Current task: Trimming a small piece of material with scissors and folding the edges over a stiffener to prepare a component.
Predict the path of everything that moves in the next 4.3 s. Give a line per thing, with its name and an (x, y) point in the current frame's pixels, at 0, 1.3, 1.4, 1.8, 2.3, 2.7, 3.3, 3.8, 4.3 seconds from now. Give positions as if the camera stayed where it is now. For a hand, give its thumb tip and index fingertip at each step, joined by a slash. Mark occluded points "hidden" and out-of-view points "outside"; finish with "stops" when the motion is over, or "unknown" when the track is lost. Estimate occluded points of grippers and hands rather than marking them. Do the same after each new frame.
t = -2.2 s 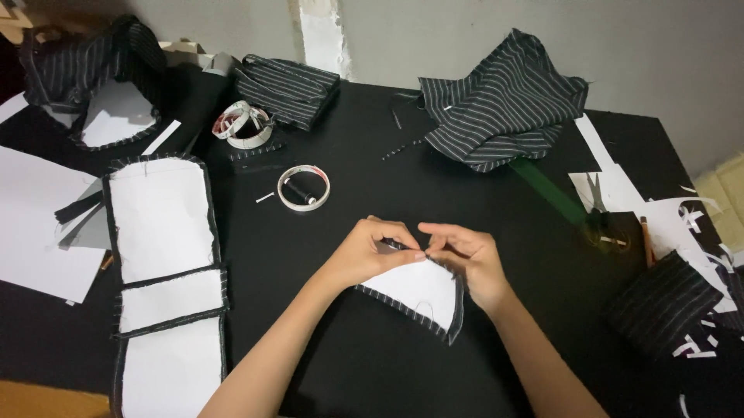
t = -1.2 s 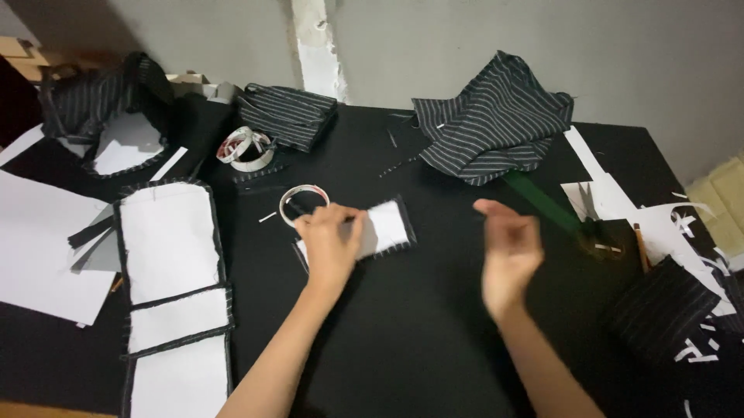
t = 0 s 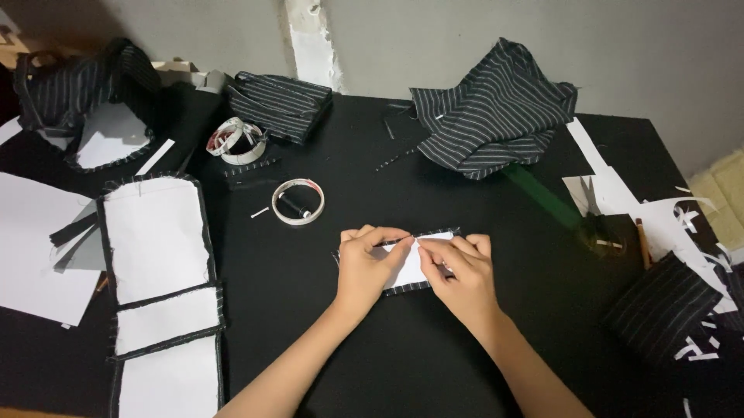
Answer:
small white panel edged with pinstriped fabric: (402, 261) (403, 257) (403, 257) (401, 258) (395, 246) (408, 272) (358, 231) (397, 252) (407, 260)
sewing needle with dark thread: (416, 240) (418, 241) (417, 241) (419, 243) (428, 243) (435, 243) hidden hidden (427, 257)
left hand: (409, 243)/(407, 237) (416, 246)/(414, 241) (415, 245)/(415, 241) (411, 245)/(414, 240) (398, 233)/(404, 235) (422, 252)/(424, 258) (363, 215)/(367, 218) (407, 240)/(410, 244) (418, 255)/(424, 259)
right hand: (422, 249)/(417, 243) (423, 245)/(420, 243) (419, 247)/(418, 244) (420, 250)/(423, 265) (475, 217)/(462, 217) (445, 232)/(435, 235) (727, 270)/(723, 261) (532, 210)/(532, 216) (438, 252)/(436, 254)

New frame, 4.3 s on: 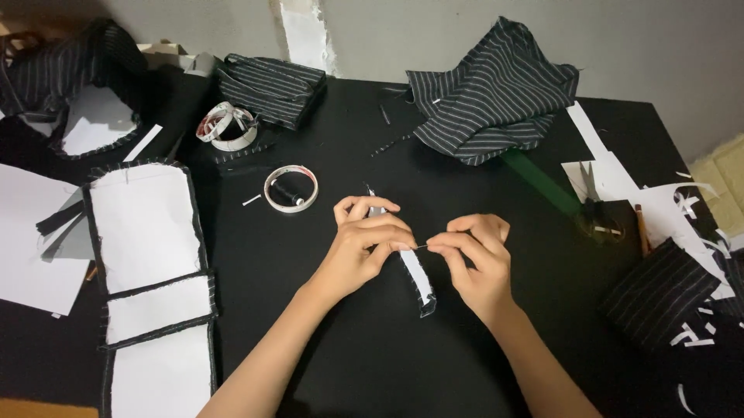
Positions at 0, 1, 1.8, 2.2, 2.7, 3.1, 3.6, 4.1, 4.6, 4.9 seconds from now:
small white panel edged with pinstriped fabric: (400, 248) (390, 268) (401, 276) (404, 279) (404, 283) (394, 264) (393, 255) (327, 207) (328, 201) (376, 231)
sewing needle with dark thread: (421, 246) (421, 262) (422, 252) (428, 254) (425, 265) (418, 253) (409, 238) (403, 229) (397, 221) (394, 216)
left hand: (412, 243)/(417, 248) (415, 264)/(412, 267) (420, 261)/(422, 260) (418, 264)/(418, 266) (421, 269)/(418, 270) (409, 249)/(411, 249) (407, 239)/(408, 237) (328, 189)/(329, 189) (321, 180)/(326, 179) (381, 210)/(382, 207)
right hand: (432, 240)/(430, 243) (427, 255)/(427, 263) (430, 246)/(425, 248) (433, 245)/(427, 216) (426, 255)/(429, 238) (440, 230)/(428, 221) (414, 237)/(408, 239) (515, 203)/(511, 208) (620, 194)/(624, 185) (405, 231)/(401, 227)

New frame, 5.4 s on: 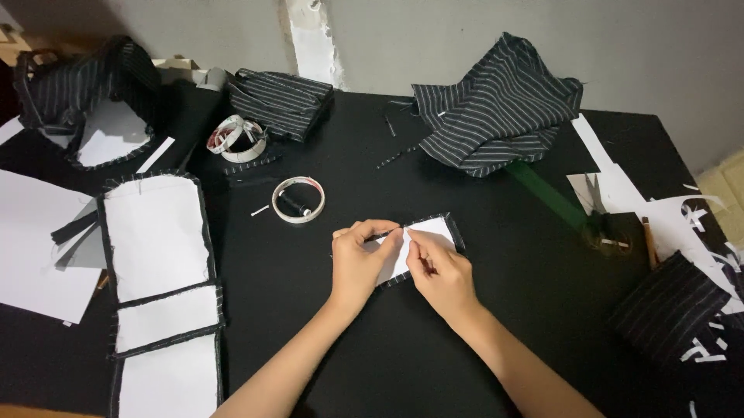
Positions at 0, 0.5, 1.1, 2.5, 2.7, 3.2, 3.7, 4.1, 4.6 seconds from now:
small white panel edged with pinstriped fabric: (398, 252) (392, 251) (396, 247) (396, 265) (384, 253) (368, 235) (392, 253) (396, 257) (393, 262)
sewing needle with dark thread: (407, 232) (409, 234) (412, 229) hidden hidden hidden hidden (417, 249) (419, 256)
left hand: (402, 234)/(399, 228) (404, 236)/(405, 234) (408, 232)/(405, 232) (406, 247)/(409, 250) (393, 234)/(398, 236) (368, 219)/(378, 228) (407, 241)/(411, 246) (408, 245)/(415, 250) (407, 251)/(416, 258)
right hand: (414, 244)/(410, 237) (418, 246)/(411, 237) (413, 243)/(409, 242) (512, 205)/(504, 199) (588, 191)/(581, 203) (738, 246)/(728, 248) (433, 237)/(432, 233) (426, 243)/(424, 246) (430, 248)/(425, 256)

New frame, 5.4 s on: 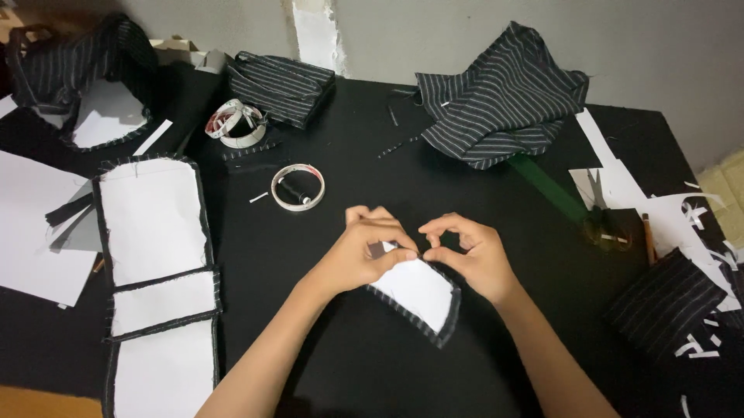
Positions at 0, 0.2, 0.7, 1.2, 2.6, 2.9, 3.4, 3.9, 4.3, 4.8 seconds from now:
small white panel edged with pinstriped fabric: (402, 284) (402, 299) (391, 262) (368, 229) (397, 250) (397, 250) (402, 250) (393, 242) (403, 243) (405, 262)
sewing needle with dark thread: (421, 257) (423, 271) (414, 236) hidden (409, 228) (410, 228) (417, 229) (415, 227) (417, 218) (422, 236)
left hand: (416, 257)/(413, 259) (423, 271)/(423, 273) (403, 241)/(404, 241) (369, 211)/(375, 212) (401, 229)/(401, 223) (404, 228)/(403, 224) (414, 234)/(416, 236) (403, 223)/(399, 224) (414, 229)/(412, 229) (418, 240)/(418, 242)
right hand: (420, 255)/(422, 233) (419, 273)/(412, 247) (421, 237)/(419, 237) (413, 255)/(417, 260) (412, 235)/(407, 231) (413, 234)/(409, 230) (420, 235)/(419, 234) (416, 237)/(420, 251) (419, 233)/(422, 245) (427, 231)/(418, 241)

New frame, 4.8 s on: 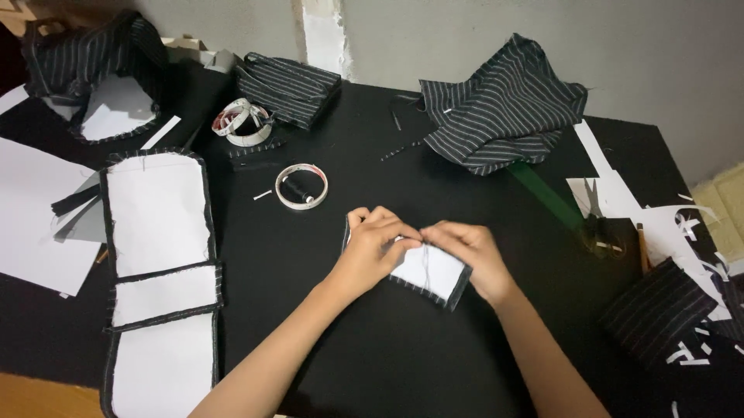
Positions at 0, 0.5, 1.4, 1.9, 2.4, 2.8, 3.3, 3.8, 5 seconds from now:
small white panel edged with pinstriped fabric: (406, 262) (395, 254) (401, 247) (402, 250) (402, 255) (402, 260) (411, 299) (403, 263) (381, 231)
sewing needle with dark thread: (423, 238) hidden hidden (421, 244) (417, 251) (417, 254) (425, 260) (423, 234) hidden
left hand: (419, 241)/(420, 244) (408, 233)/(411, 235) (410, 236)/(415, 241) (411, 237)/(420, 242) (411, 239)/(418, 250) (413, 244)/(416, 257) (426, 266)/(425, 266) (409, 241)/(413, 238) (379, 212)/(379, 210)
right hand: (428, 233)/(419, 243) (559, 196)/(552, 193) (453, 221)/(452, 226) (435, 234)/(428, 239) (441, 236)/(426, 251) (429, 244)/(425, 256) (421, 263)/(417, 242) (433, 234)/(433, 236) (561, 198)/(567, 187)

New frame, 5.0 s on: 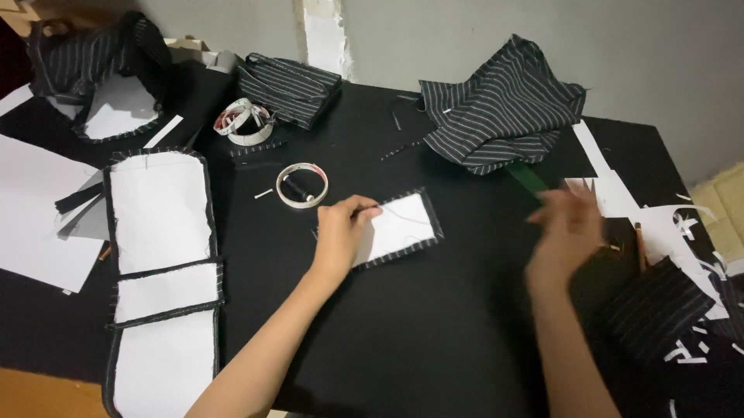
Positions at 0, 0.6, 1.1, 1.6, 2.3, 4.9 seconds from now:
small white panel edged with pinstriped fabric: (379, 231) (410, 252) (410, 252) (410, 251) (410, 250) (398, 257)
left hand: (377, 212)/(377, 210) (410, 233)/(407, 230) (410, 231)/(407, 229) (409, 231)/(407, 230) (422, 239)/(416, 245) unknown
right hand: (557, 198)/(563, 188) (419, 241)/(414, 234) (419, 239)/(416, 234) (421, 239)/(417, 232) (425, 239)/(424, 238) (416, 237)/(416, 253)

